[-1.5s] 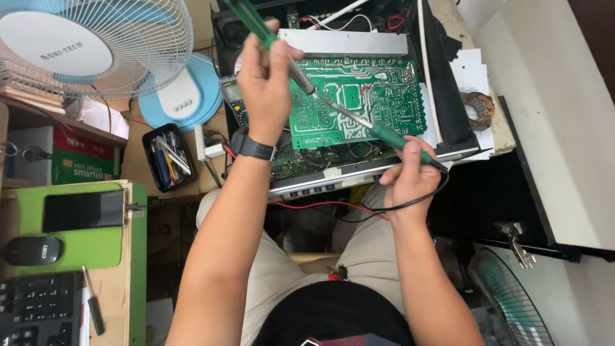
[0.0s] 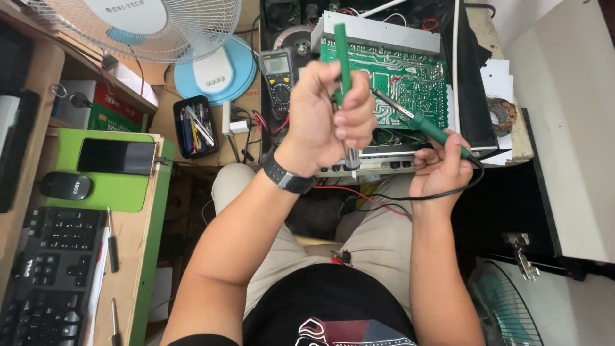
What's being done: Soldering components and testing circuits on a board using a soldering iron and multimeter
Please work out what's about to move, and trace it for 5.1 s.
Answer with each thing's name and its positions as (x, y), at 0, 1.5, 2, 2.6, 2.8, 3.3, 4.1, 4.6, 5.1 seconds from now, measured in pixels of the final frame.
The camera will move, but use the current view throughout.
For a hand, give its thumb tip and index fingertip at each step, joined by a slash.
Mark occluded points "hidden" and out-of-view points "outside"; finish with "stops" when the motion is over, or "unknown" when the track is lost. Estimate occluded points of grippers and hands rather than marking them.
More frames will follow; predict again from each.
green-handled soldering iron: (423, 124) (418, 117) (412, 113) (410, 111) (411, 112) (413, 112) (422, 96) (419, 89) (414, 91)
green and silver desoldering pump: (347, 101) (298, 50) (295, 41) (298, 49) (298, 50) (301, 51) (307, 56) stops
left hand: (340, 65)/(340, 108) (279, 16)/(306, 48) (295, 9)/(308, 28) (307, 23)/(310, 37) (308, 26)/(306, 38) (314, 29)/(312, 39) (320, 37)/(321, 40) (324, 52)/(323, 49) (324, 52)/(319, 50)
right hand: (458, 136)/(445, 134) (448, 122)/(442, 125) (443, 117)/(435, 124) (441, 115)/(434, 121) (443, 115)/(434, 121) (442, 116)/(435, 122) (442, 93)/(444, 96) (430, 76)/(426, 89) (423, 86)/(424, 88)

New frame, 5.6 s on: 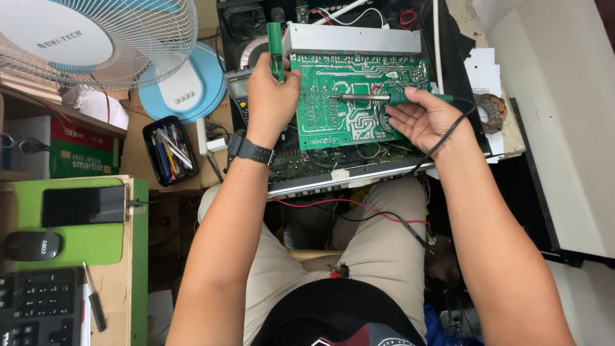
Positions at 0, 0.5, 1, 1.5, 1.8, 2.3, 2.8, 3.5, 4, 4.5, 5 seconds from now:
green-handled soldering iron: (397, 97) (406, 91) (399, 97) (398, 97) (398, 98) (399, 99) (433, 90) (375, 150) stops
left hand: (295, 71)/(288, 70) (295, 69)/(288, 68) (294, 69)/(289, 68) (295, 70)/(288, 67) (295, 70)/(288, 67) (295, 70)/(288, 68) (294, 71)/(287, 69) (299, 79)/(290, 82) (296, 78)/(292, 83) (299, 72)/(275, 57) (294, 69)/(294, 77)
right hand: (408, 92)/(407, 93) (420, 83)/(420, 88) (413, 88)/(413, 91) (411, 90)/(410, 92) (410, 91)/(410, 92) (410, 92)/(411, 93) (461, 84)/(446, 89) (380, 159)/(387, 148) (382, 156)/(388, 147) stops

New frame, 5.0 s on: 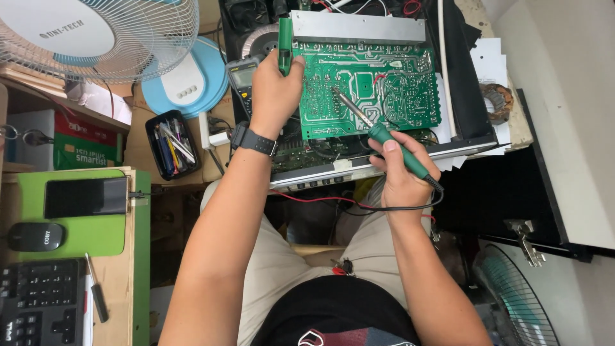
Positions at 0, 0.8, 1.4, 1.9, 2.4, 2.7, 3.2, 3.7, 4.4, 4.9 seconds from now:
green and silver desoldering pump: (284, 66) (283, 58) (280, 57) (281, 57) (279, 57) (279, 58) (280, 58) (275, 61) (247, 118) (242, 136)
left hand: (298, 57)/(298, 65) (281, 38)/(298, 74) (270, 35)/(302, 68) (273, 35)/(302, 68) (273, 35)/(301, 67) (273, 36)/(300, 67) (274, 37)/(300, 68) (292, 43)/(279, 77) (264, 132)/(250, 111) (255, 139)/(239, 116)
right hand: (391, 142)/(390, 134) (390, 143)/(389, 136) (399, 141)/(396, 134) (392, 144)/(391, 136) (391, 143)/(391, 135) (391, 143)/(391, 135) (394, 143)/(396, 135) (401, 142)/(400, 135) (404, 142)/(405, 133) (404, 142)/(405, 133)

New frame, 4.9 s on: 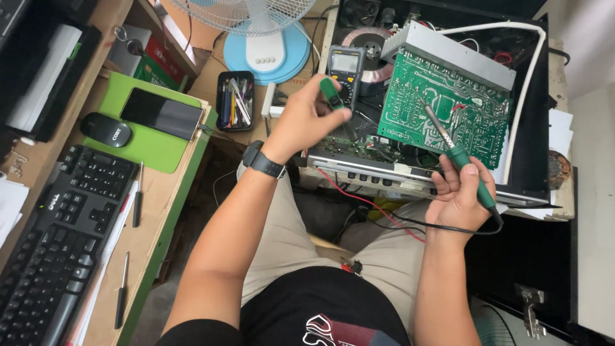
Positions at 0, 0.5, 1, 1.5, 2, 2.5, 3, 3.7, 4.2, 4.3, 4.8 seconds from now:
green-handled soldering iron: (458, 158) (458, 157) (474, 156) (475, 155) (476, 153) (475, 160) (465, 162) (463, 158) stops
green and silver desoldering pump: (338, 107) (323, 107) (338, 106) stops
metal tweezers: hidden hidden hidden hidden hidden (382, 44) (440, 47) (415, 64) (414, 78) (417, 79) (423, 78)
left hand: (343, 114)/(337, 89) (337, 95)/(335, 85) (371, 111)/(367, 110) (376, 105)/(370, 106) (371, 107)/(366, 110) (366, 66)/(388, 38) (437, 66)/(433, 64) (409, 67)/(423, 64) (410, 72)/(414, 81) (413, 70)/(415, 79) (416, 64)/(425, 77)
right hand: (471, 167)/(473, 160) (472, 166)/(473, 160) (488, 170)/(490, 163) (487, 167)/(489, 162) (491, 167)/(492, 161) (490, 172)/(491, 168) (479, 171)/(476, 167) (476, 168)/(474, 165) stops

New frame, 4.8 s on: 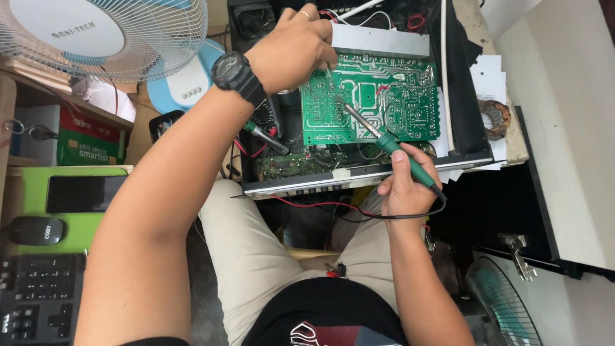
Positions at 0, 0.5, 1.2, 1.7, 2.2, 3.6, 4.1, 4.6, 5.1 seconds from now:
left hand: (317, 60)/(330, 71) (318, 66)/(331, 76) (326, 64)/(334, 74) (320, 61)/(334, 73) (324, 60)/(335, 72) (329, 62)/(336, 74) (329, 62)/(337, 75) (329, 63)/(336, 74) (324, 59)/(335, 72)

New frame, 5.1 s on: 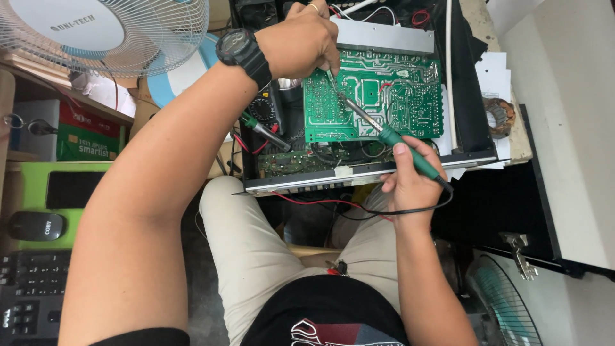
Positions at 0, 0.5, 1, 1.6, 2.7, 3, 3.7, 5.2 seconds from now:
green-handled soldering iron: (390, 136) (393, 133) (393, 134) (392, 134) (394, 133) (394, 133) (400, 129) (408, 96)
left hand: (325, 55)/(336, 68) (324, 56)/(331, 69) (323, 51)/(312, 43) (321, 75)/(329, 79) (314, 56)/(332, 67) (321, 59)/(331, 71) (316, 66)/(330, 74) (305, 67)/(325, 77)
right hand: (400, 145)/(403, 140) (404, 139)/(406, 134) (404, 139)/(406, 134) (403, 140)/(405, 134) (409, 140)/(409, 137) (409, 141)/(409, 137) (412, 134)/(415, 132) (423, 94)/(425, 94)

